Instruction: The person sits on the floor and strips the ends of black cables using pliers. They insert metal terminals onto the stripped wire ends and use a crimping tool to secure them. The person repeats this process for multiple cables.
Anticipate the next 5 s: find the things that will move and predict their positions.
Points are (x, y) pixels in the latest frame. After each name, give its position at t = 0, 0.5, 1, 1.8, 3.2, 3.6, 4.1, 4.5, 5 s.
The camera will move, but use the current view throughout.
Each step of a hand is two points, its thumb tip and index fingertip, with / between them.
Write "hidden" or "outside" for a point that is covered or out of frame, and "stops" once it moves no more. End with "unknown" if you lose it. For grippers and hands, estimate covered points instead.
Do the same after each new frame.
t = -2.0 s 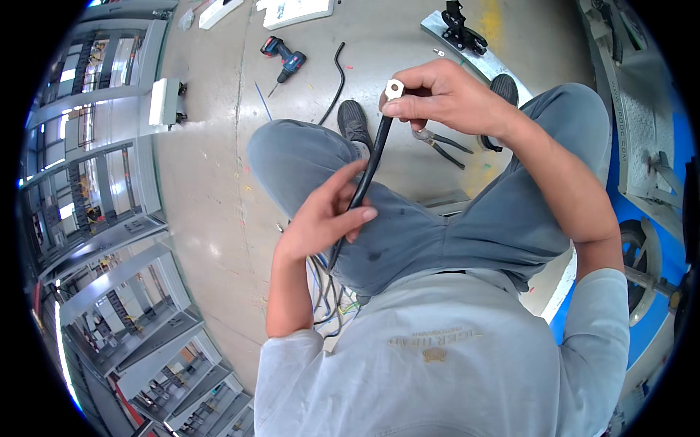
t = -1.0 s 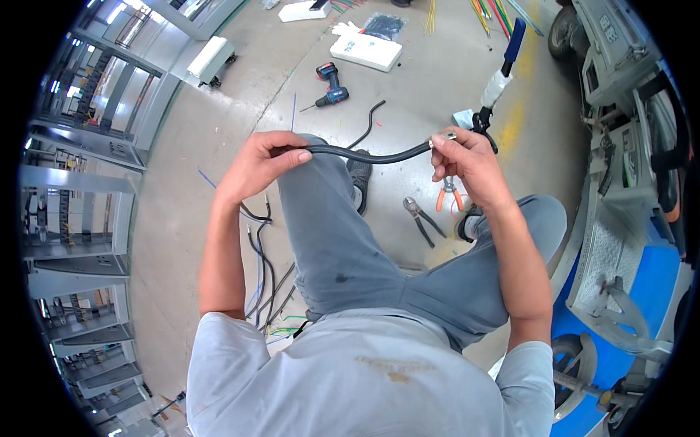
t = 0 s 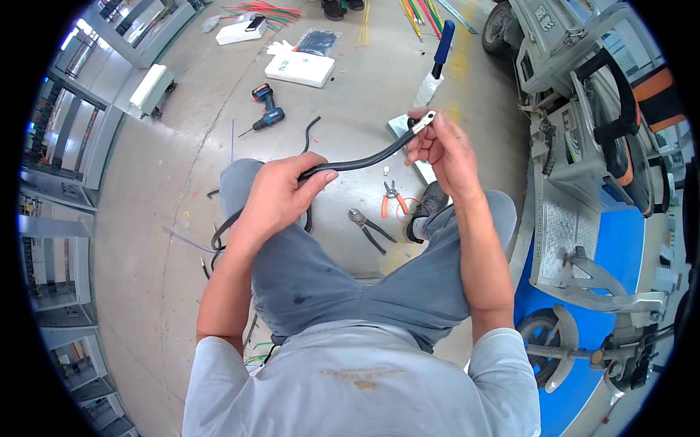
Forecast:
long black cable: (308, 172) (325, 187) (355, 194) (302, 216) (279, 217) (285, 216) (279, 200) (299, 172) (246, 156)
metal ring terminal: (424, 121) (426, 127) (416, 143) (398, 141) (382, 116) (396, 128) (418, 144) (411, 146) (383, 149)
left hand: (330, 177)/(319, 171) (348, 195)/(334, 191) (363, 198)/(354, 193) (353, 181)/(356, 194) (355, 151)/(367, 165) (367, 160)/(377, 177) (357, 186)/(362, 189) (322, 188)/(328, 173) (367, 167)/(362, 154)
right hand: (439, 113)/(409, 116) (445, 120)/(412, 115) (423, 125)/(413, 134) (401, 125)/(397, 142) (405, 123)/(397, 147) (406, 126)/(391, 132) (400, 157)/(395, 152) (423, 134)/(395, 146) (396, 139)/(397, 164)

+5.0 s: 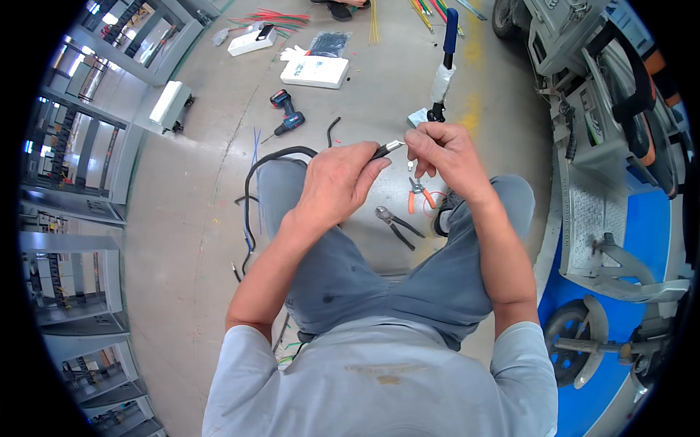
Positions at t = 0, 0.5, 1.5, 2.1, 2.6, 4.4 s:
long black cable: (262, 162) (319, 164) (313, 169) (359, 172) (364, 173) (422, 151)
metal ring terminal: (396, 144) (405, 141) (398, 174) (394, 165) (395, 171) (433, 145)
left hand: (382, 163)/(376, 150) (392, 155)/(386, 154) (388, 183)/(391, 172) (383, 174)/(389, 171) (386, 178)/(393, 178) (421, 152)/(412, 162)
right hand: (407, 133)/(413, 157) (413, 122)/(417, 161) (402, 170)/(408, 185) (402, 165)/(403, 174) (407, 173)/(411, 170) (475, 63)/(483, 59)

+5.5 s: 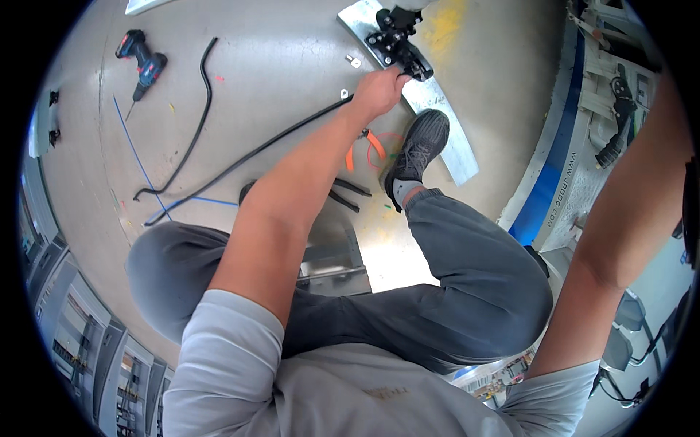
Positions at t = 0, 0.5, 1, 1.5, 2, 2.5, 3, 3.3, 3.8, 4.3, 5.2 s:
long black cable: (254, 153) (257, 149) (257, 149) (266, 140) (310, 108) (252, 151) (193, 208) (209, 187) (204, 191) (197, 197) (195, 199)
blue-handled lever crimping tool: hidden hidden (449, 32) (457, 69) (425, 81) (390, 85) (440, 62) (455, 52) (421, 72) (412, 88) (449, 79)
left hand: (410, 77)/(396, 80) (409, 73)/(399, 74) (411, 73)/(400, 73) (409, 75)/(399, 70) (403, 75)/(388, 75) (394, 73)/(385, 70) (398, 70)/(392, 67) (401, 73)/(399, 69) (394, 69)/(389, 67) (403, 76)/(398, 74) (405, 75)/(397, 68)

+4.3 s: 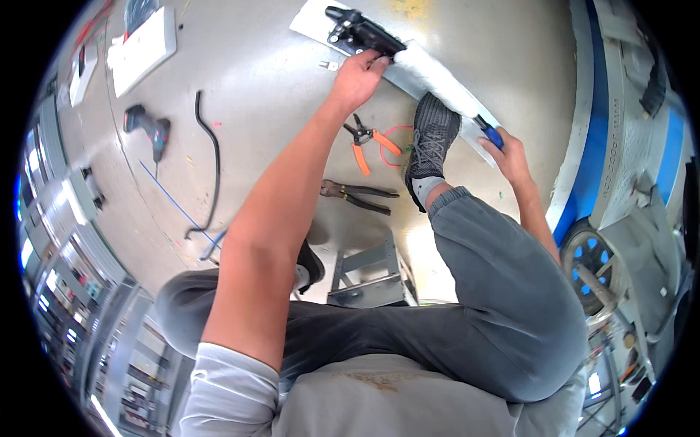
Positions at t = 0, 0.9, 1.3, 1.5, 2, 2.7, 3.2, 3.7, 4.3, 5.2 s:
long black cable: (219, 239) (227, 236) (257, 202) (283, 169) (286, 171) (202, 228) (211, 244) (256, 129) (163, 347) (259, 334)
metal ring terminal: hidden hidden hidden hidden (400, 66) (174, 68) (239, 133) (304, 53) (163, 235) (143, 291)
blue-handled lever crimping tool: (419, 66) (445, 45) (431, 70) (437, 49) outside outside stops
left hand: (386, 61)/(384, 60) (389, 60)/(381, 54) (385, 57)/(380, 53) (385, 62)/(379, 58) (385, 88)/(382, 78) (144, 355)/(118, 319) (240, 429)/(220, 429) (221, 338)/(210, 297) outside (190, 371)/(188, 368)
right hand: (482, 142)/(493, 138) (543, 172)/(556, 156) (476, 134)/(490, 132) (541, 176)/(550, 159) unknown

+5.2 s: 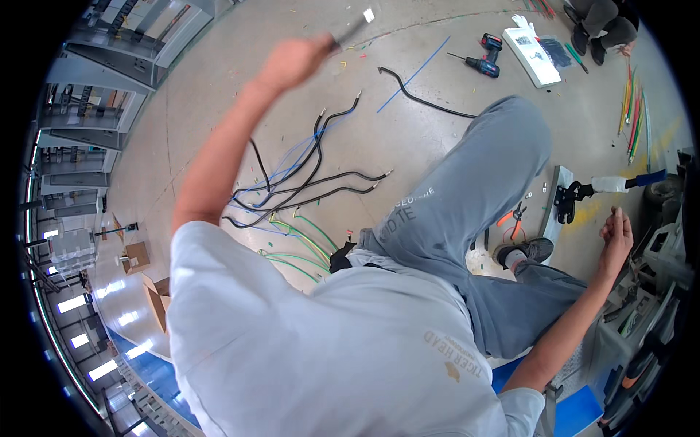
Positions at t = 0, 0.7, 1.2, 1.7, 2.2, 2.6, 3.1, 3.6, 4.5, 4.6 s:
long black cable: (256, 151) (329, 84) stops
metal ring terminal: (369, 15) (380, 38) stops
short wavy black cable: (440, 108) (440, 108) (440, 108) (459, 113) (459, 95) (515, 47) (604, 147) (615, 110) (595, 224) (588, 218)
left hand: (328, 51)/(323, 48) (330, 98)/(327, 94) (433, 124)/(428, 115) (445, 124)/(443, 116) (469, 113)/(465, 109) (528, 88)/(530, 86) (596, 96)/(602, 73) (566, 16)/(567, 9) (554, 197)/(588, 184) (553, 204)/(586, 197)
right hand: (620, 212)/(614, 208) (590, 207)/(584, 210) (573, 213)/(572, 216) (564, 223)/(568, 215) (564, 219)/(568, 210) (574, 192)/(587, 180) (547, 184)/(541, 173) (556, 183)/(543, 180) (578, 174)/(568, 165) (576, 174)/(568, 165)

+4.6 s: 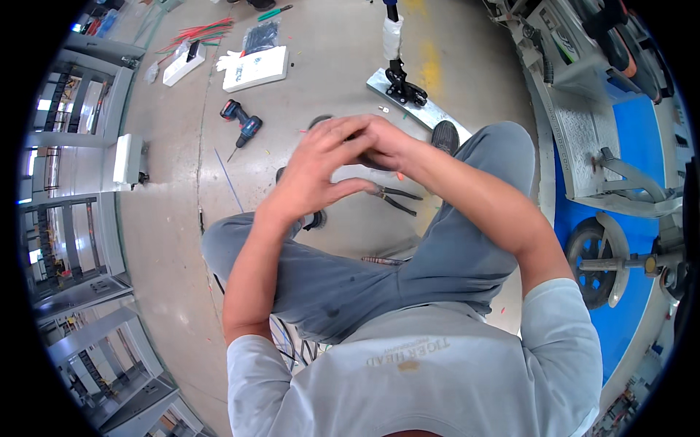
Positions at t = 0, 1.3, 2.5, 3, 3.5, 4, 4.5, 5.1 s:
short wavy black cable: (366, 163) (236, 160) (237, 183) (260, 112) (263, 109) (314, 189) (298, 205) (313, 134)
black-handled cable cutters: (392, 196) (385, 194) (343, 36) (362, 74) (349, 93) (347, 95) (356, 95) (359, 91)
left hand: (357, 175)/(361, 127) (198, 85)/(201, 84) (222, 107)/(229, 88) (338, 131)/(325, 119) (341, 126)/(330, 116) (336, 125)/(339, 107) (338, 122)/(345, 99) (341, 120)/(350, 96)
right hand: (341, 119)/(329, 126) (396, 196)/(405, 183) (345, 69)/(348, 63) (351, 96)/(332, 99) (363, 114)/(332, 82) (373, 101)/(350, 84) (368, 107)/(365, 91) (364, 103)/(357, 87)

